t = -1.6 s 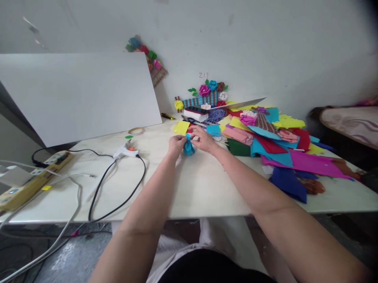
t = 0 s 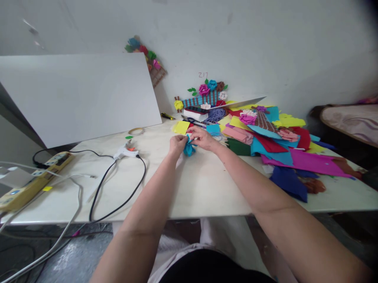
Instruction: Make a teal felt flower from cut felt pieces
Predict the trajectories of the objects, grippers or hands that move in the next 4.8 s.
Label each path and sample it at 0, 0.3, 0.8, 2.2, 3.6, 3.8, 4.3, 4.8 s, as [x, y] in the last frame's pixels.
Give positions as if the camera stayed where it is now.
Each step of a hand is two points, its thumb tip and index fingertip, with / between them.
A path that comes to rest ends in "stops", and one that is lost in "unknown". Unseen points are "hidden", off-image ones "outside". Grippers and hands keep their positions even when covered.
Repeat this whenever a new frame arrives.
right hand: [191, 142]/[191, 143] [191, 142]/[188, 143] [192, 142]/[189, 143] [191, 143]/[190, 145] [195, 132]/[190, 128] [192, 135]/[190, 135] [193, 136]/[195, 138] [194, 137]/[193, 139]

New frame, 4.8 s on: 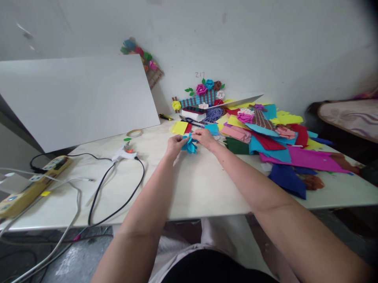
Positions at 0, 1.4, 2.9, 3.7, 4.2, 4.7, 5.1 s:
right hand: [192, 137]/[192, 139] [193, 134]/[194, 137] [193, 135]/[191, 131] [193, 136]/[191, 131] [192, 137]/[190, 131] [194, 135]/[192, 130] [193, 134]/[193, 133]

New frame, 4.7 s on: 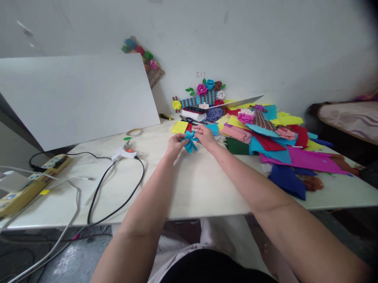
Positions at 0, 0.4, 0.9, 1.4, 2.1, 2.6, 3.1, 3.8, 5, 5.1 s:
teal felt flower: [190, 141] [190, 140] [189, 140] [189, 139] [190, 141] [189, 146] stops
right hand: [195, 135]/[193, 130] [193, 134]/[194, 133] [193, 132]/[194, 137] [193, 134]/[193, 136] [195, 134]/[195, 137] [192, 137]/[192, 141] [191, 138]/[190, 142] [190, 139]/[190, 142] stops

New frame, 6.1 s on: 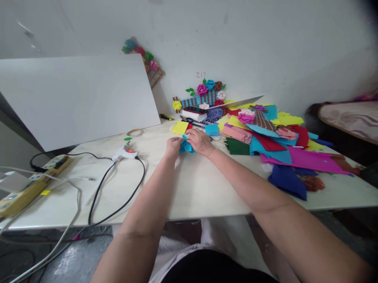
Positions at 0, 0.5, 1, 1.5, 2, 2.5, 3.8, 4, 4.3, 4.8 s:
left hand: [184, 139]/[184, 142] [185, 138]/[185, 140] [185, 137]/[184, 140] [184, 140]/[181, 144] [179, 129]/[182, 133] [192, 136]/[188, 140] [192, 141]/[189, 144] stops

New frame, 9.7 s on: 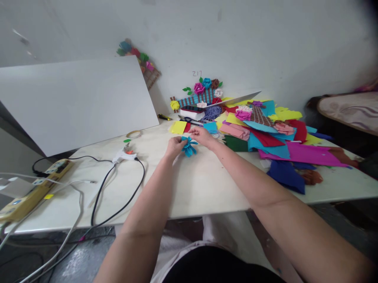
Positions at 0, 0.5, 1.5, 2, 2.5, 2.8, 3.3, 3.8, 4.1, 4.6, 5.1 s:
right hand: [190, 137]/[189, 135] [191, 138]/[194, 140] [191, 140]/[189, 136] [191, 140]/[192, 140] [190, 138]/[191, 138] [192, 141]/[190, 139] [192, 141]/[192, 141] [192, 141]/[192, 142] [192, 140]/[193, 141] [191, 139]/[189, 140] [191, 140]/[190, 142]

